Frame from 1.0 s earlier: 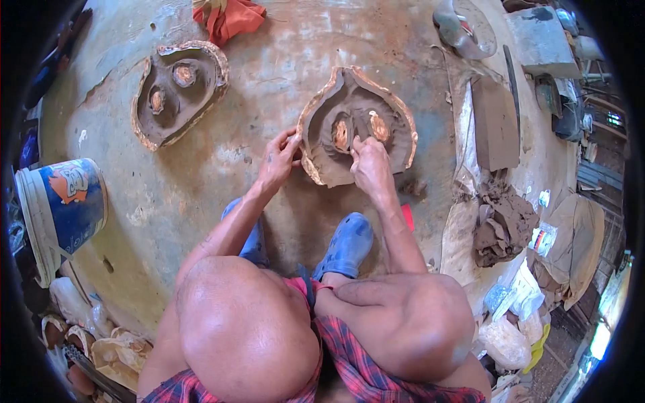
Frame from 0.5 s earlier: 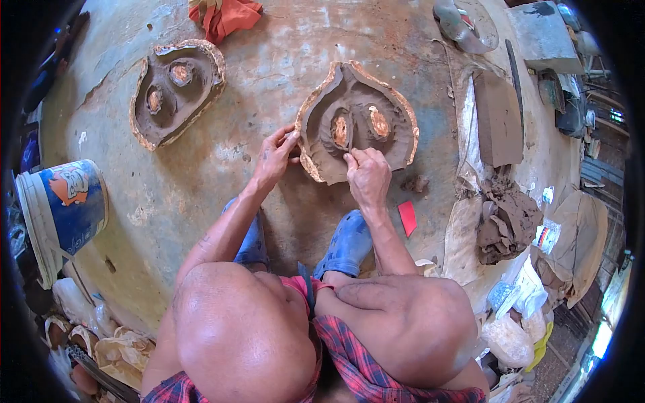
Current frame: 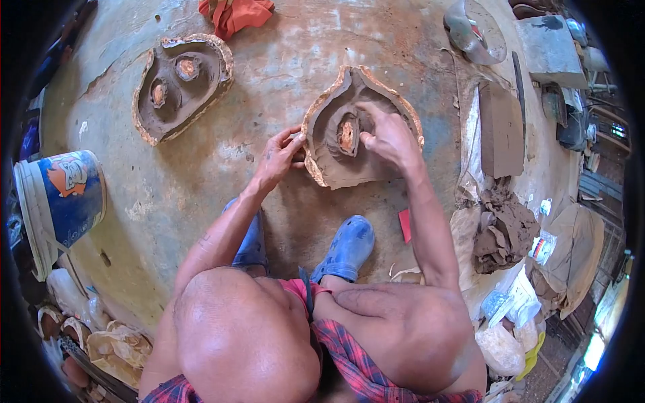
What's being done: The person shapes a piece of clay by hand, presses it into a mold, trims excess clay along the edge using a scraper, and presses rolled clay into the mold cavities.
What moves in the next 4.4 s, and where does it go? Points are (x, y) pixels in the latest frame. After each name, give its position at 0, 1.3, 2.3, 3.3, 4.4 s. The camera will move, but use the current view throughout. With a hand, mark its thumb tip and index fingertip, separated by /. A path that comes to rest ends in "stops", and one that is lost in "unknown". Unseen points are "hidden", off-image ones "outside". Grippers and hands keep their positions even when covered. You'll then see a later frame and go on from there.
right hand: (367, 130)/(370, 116) (359, 123)/(354, 109) (353, 158)/(324, 142) (345, 160)/(374, 164) (426, 174)/(428, 183)

